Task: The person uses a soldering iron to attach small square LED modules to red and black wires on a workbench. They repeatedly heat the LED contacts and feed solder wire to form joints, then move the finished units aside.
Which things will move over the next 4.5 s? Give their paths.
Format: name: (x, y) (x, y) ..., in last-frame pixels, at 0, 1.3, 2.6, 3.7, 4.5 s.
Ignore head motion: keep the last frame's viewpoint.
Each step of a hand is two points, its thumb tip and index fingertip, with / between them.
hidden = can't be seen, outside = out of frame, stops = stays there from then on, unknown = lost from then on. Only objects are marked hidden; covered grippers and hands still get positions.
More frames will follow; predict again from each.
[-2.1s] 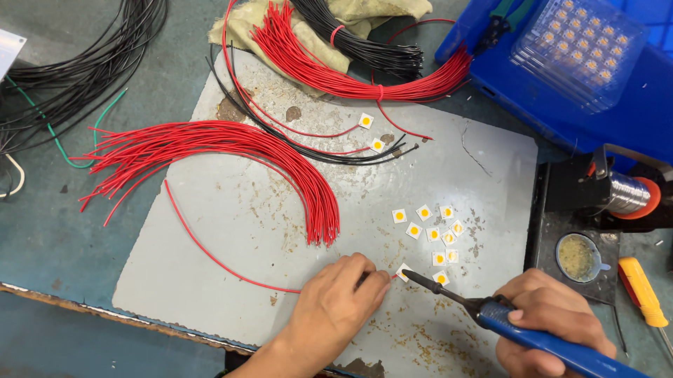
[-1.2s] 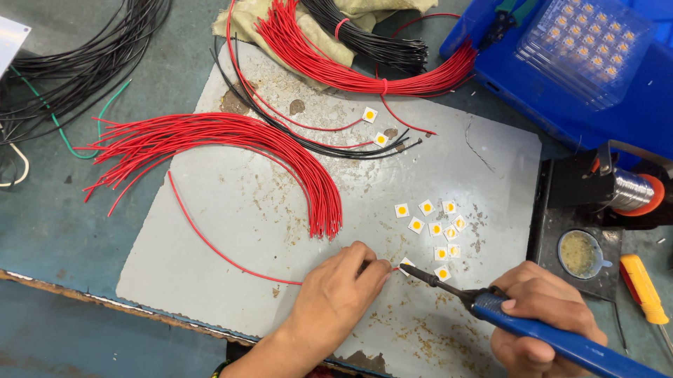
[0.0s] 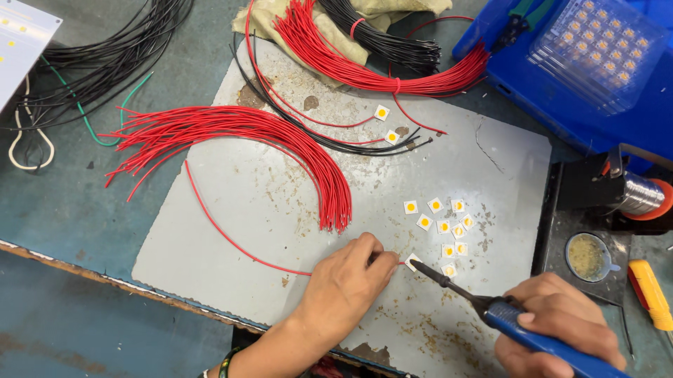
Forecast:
blue soldering iron: (520, 324) (566, 302) (635, 242) (639, 246) (609, 252)
square white and yellow LED module: (413, 262) (409, 258) outside (395, 109) (395, 109)
single red wire: (250, 256) (246, 250) outside (268, 100) (268, 100)
square white and yellow LED module: (411, 207) (411, 207) (411, 207) (392, 197) (383, 255)
left hand: (391, 273)/(390, 261) (385, 264)/(384, 257) outside (383, 206)/(390, 189) (382, 243)/(374, 233)
right hand: (552, 350)/(544, 306) (598, 329)/(594, 314) (672, 301)/(626, 277) outside/(670, 261) (648, 310)/(606, 287)

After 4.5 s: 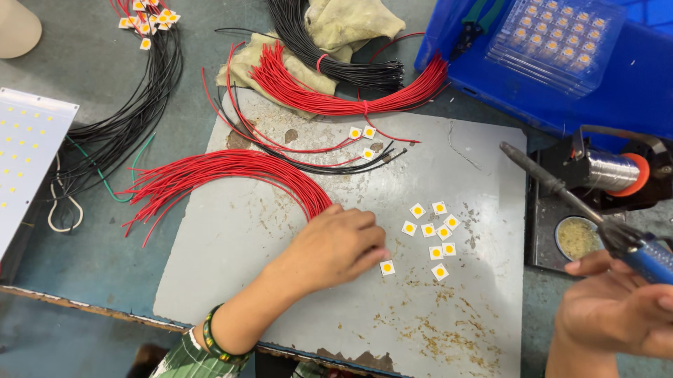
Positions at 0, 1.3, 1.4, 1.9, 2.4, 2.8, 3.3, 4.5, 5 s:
blue soldering iron: (615, 235) (610, 243) (610, 244) (599, 254) (589, 261) (592, 253) (569, 257) (535, 289) (518, 307)
square white and yellow LED module: (387, 268) (397, 282) (408, 304) (387, 272) stops
single red wire: hidden hidden hidden hidden hidden hidden (228, 188) (263, 199) (271, 201)
loose bundle of red wires: (240, 164) (240, 164) (240, 164) (240, 164) (240, 164) (240, 164) (258, 167) (268, 168) (268, 168)
left hand: (384, 257)/(376, 248) (392, 287)/(388, 277) (404, 316)/(399, 299) (387, 291)/(378, 268) (308, 225)/(315, 218) (307, 223)/(309, 204) (339, 204)/(343, 191) (376, 268)/(369, 259) (383, 273)/(382, 266)
right hand: (665, 291)/(621, 272) (653, 304)/(612, 275) (655, 305)/(613, 274) (659, 313)/(613, 274) (651, 305)/(594, 280) (637, 287)/(590, 270) (620, 300)/(613, 264) (562, 301)/(572, 272) (515, 312)/(534, 288)

